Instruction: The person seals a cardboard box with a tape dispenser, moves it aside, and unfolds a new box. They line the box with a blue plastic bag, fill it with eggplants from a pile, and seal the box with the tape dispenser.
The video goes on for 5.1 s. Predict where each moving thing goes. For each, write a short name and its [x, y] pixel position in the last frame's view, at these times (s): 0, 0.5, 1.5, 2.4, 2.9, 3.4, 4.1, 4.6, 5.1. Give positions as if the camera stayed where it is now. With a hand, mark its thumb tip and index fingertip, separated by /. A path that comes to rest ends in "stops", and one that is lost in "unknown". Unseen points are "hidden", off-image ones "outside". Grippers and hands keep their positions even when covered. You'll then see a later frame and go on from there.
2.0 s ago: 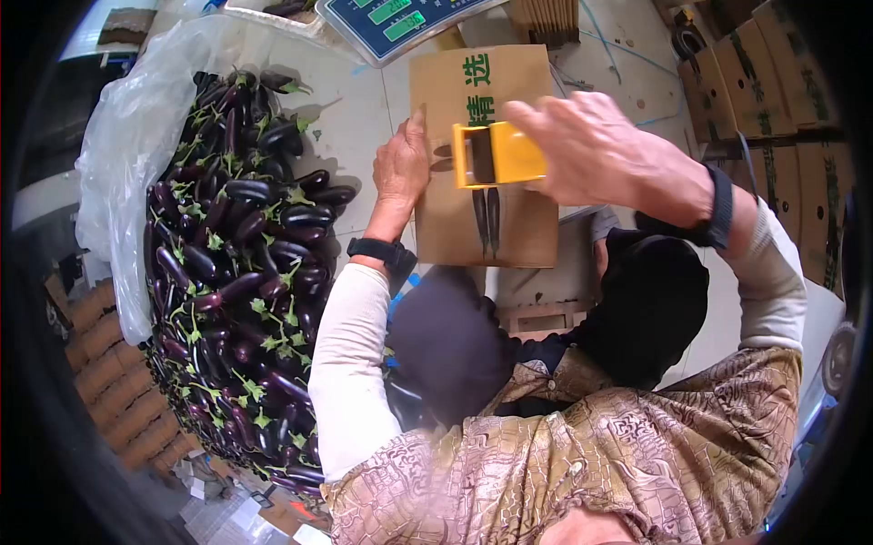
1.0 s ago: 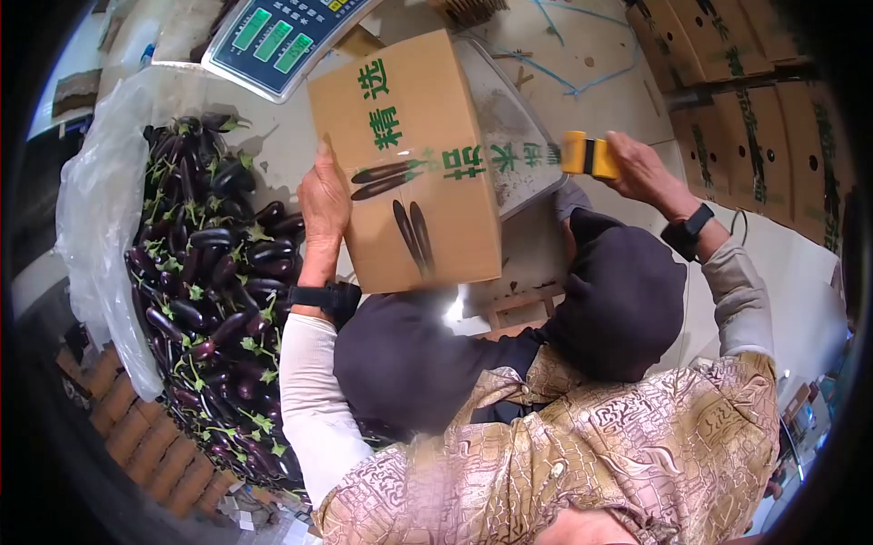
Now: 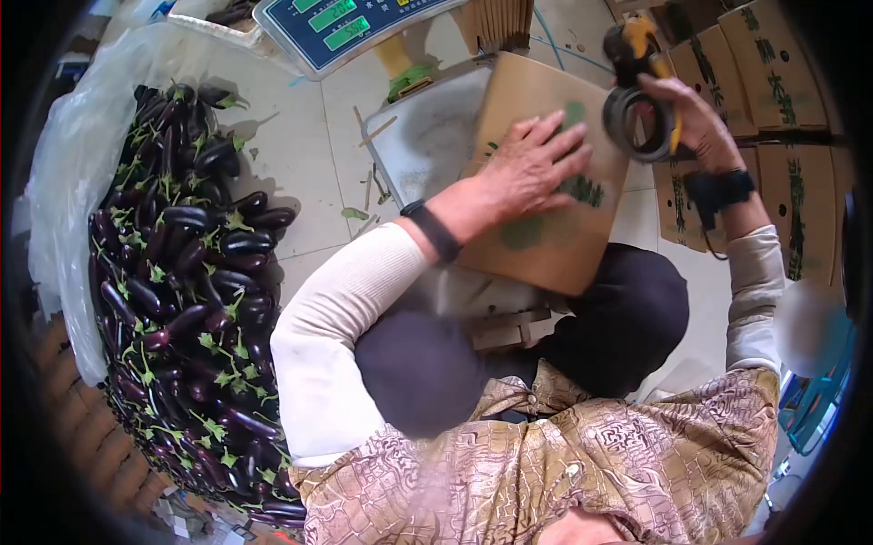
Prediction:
cardboard box with green print: [546, 177] [442, 221] [503, 184] [477, 218] [477, 218] [477, 218] [499, 183] [506, 183] [490, 192]
yellow tape dispenser: [641, 93] [517, 124] [634, 174] [505, 157] [480, 179] [515, 178] [501, 176] [511, 178] [516, 175]
left hand: [564, 199]/[590, 153] [365, 209]/[383, 215] [376, 101]/[411, 107] [398, 157]/[438, 164] [404, 181]/[419, 192] [285, 209]/[293, 221] [397, 180]/[398, 186] [399, 156]/[396, 143] [383, 126]/[399, 106]
right hand: [647, 78]/[625, 81] [523, 138]/[512, 112] [640, 159]/[622, 151] [505, 230]/[530, 142] [503, 239]/[521, 171] [540, 221]/[551, 158] [522, 209]/[531, 158] [529, 213]/[534, 164] [528, 211]/[539, 157]

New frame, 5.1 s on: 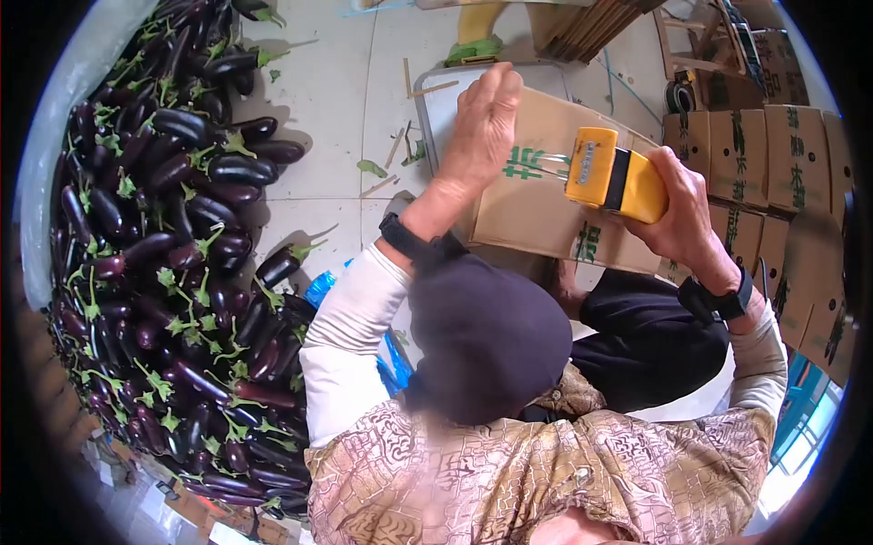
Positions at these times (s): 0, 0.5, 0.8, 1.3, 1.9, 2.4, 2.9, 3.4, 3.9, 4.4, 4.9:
cardboard box with green print: [557, 184] [580, 185] [608, 194] [625, 197] [618, 189] [624, 192] [612, 195] [612, 196] [601, 195] [608, 196] [615, 199]
yellow tape dispenser: [617, 177] [666, 203] [699, 227] [679, 222] [629, 222] [613, 213] [633, 210] [625, 210] [634, 200] [630, 231] [628, 249]
left hand: [509, 80]/[510, 69] [531, 95]/[488, 60] [534, 98]/[494, 61] [532, 94]/[493, 63] [476, 70]/[451, 77] [472, 66]/[454, 80] [471, 70]/[448, 82] [486, 65]/[459, 74] [476, 67]/[445, 76] [476, 68]/[456, 79] [466, 69]/[455, 79]
right hand: [615, 213]/[645, 170] [672, 228]/[696, 187] [691, 247]/[715, 220] [664, 240]/[686, 215] [619, 238]/[637, 218] [611, 220]/[618, 205] [611, 207]/[614, 199] [604, 213]/[606, 204] [600, 197]/[602, 191] [630, 248]/[637, 233] [613, 234]/[601, 238]

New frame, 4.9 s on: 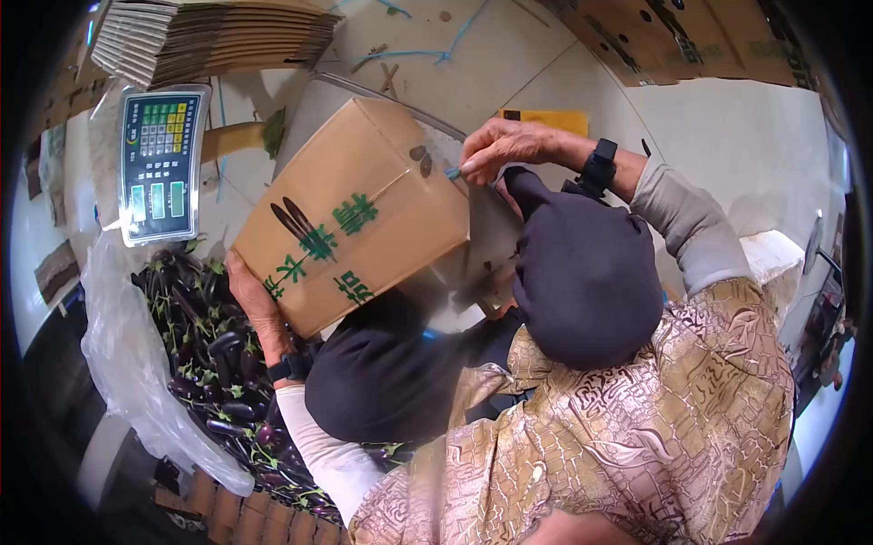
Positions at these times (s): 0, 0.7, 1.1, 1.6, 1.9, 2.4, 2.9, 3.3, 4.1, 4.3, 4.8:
cardboard box with green print: [352, 218] [358, 219] [359, 221] [360, 221] [360, 220] [349, 234] [349, 233] [331, 233] [338, 230] [317, 223] hidden
left hand: [231, 251]/[248, 235] [228, 251]/[249, 236] [228, 253]/[251, 238] [227, 254]/[246, 239] [228, 254]/[248, 240] [250, 236]/[219, 222] [251, 254]/[222, 236] unknown
right hand: [464, 169]/[466, 177] [455, 178]/[466, 179] [450, 179]/[463, 180] [443, 177]/[454, 178] [450, 172]/[457, 168] [315, 201]/[274, 150] [335, 205]/[292, 136] [348, 96]/[343, 91] [421, 157]/[414, 161] [460, 112]/[436, 114] unknown

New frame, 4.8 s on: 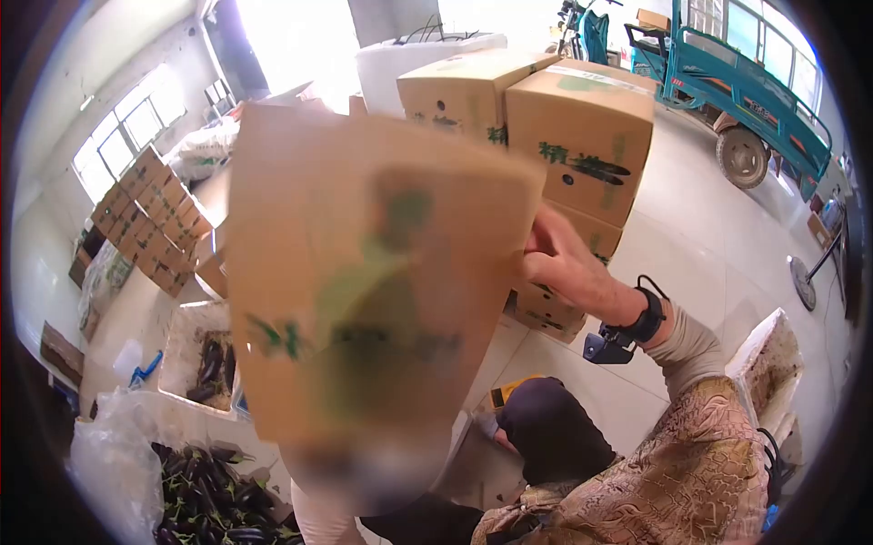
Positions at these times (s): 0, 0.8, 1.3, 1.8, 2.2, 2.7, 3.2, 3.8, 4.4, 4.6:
cardboard box with green print: [375, 279] [457, 26] [466, 31] [475, 31] [485, 35] [480, 43] hidden hidden hidden hidden
left hand: [291, 247]/[336, 230] [422, 58]/[366, 71] [421, 53]/[393, 44] [424, 42]/[418, 42] [441, 37]/[432, 42] [437, 44]/[423, 53] [330, 198]/[329, 201] [399, 404]/[405, 395] [370, 447]/[372, 428] [373, 447]/[373, 428]
right hand: [515, 256]/[492, 196] [586, 130]/[594, 99] [597, 116]/[594, 98] [594, 128]/[586, 102] [591, 126]/[587, 96] [595, 124]/[593, 102] [584, 120]/[586, 92] [326, 287]/[336, 287] [317, 277]/[319, 271] [328, 275]/[333, 266]

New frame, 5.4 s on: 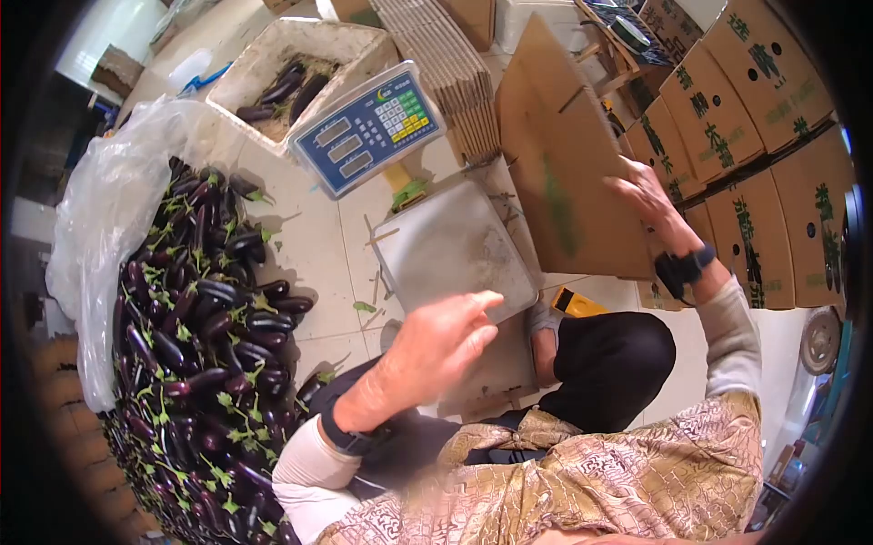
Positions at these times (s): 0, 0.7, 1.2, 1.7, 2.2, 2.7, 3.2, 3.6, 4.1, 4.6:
cardboard box marked 5+: [573, 163] [596, 247] [448, 345] [444, 342] [461, 320] [450, 315] [460, 299] [468, 303] [465, 289] [468, 298]
left hand: [488, 331]/[497, 295] [411, 249]/[411, 218] [326, 229]/[297, 191] [308, 228]/[294, 189] [318, 275]/[319, 228] [342, 256]/[340, 205] [413, 306]/[395, 252] [355, 356]/[354, 286] [353, 263]/[337, 216] [362, 235]/[339, 207]
right hand: [607, 181]/[597, 167] [717, 394]/[718, 366] [502, 387]/[511, 357] [484, 375]/[483, 351] [614, 263]/[607, 236] [542, 307]/[544, 299] [481, 289]/[449, 258] [484, 294]/[442, 272] [464, 293]/[422, 284] [526, 287]/[540, 247]

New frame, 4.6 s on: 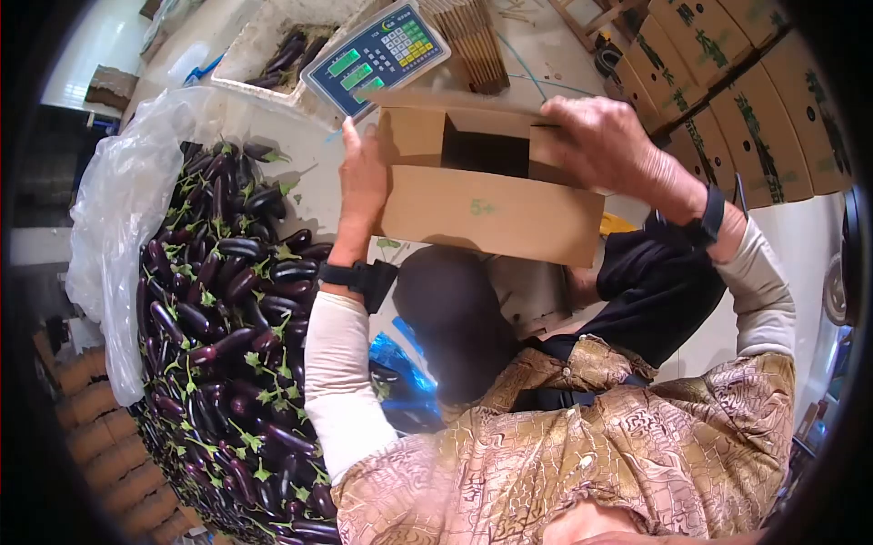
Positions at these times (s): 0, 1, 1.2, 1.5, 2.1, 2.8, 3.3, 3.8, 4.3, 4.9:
yellow tape dispenser: [617, 225] [617, 225] [617, 225] [600, 220] [682, 134] [474, 121] [447, 133] [430, 141] [440, 141] [420, 150]
left hand: [379, 133]/[356, 118] [382, 124]/[382, 115] [392, 124]/[390, 119] [394, 122]/[391, 116] [411, 120]/[408, 114] [382, 116]/[375, 105] [419, 130]/[438, 127] [419, 136]/[432, 145] [305, 181]/[315, 184] [326, 185]/[337, 193]
right hand: [543, 152]/[550, 114] [633, 105]/[632, 99] [641, 183]/[640, 167] [598, 235]/[606, 217] [673, 162]/[678, 124] [516, 166]/[521, 103] [507, 169]/[502, 107] [502, 172]/[496, 111] [528, 172]/[525, 110] [508, 168]/[499, 119]

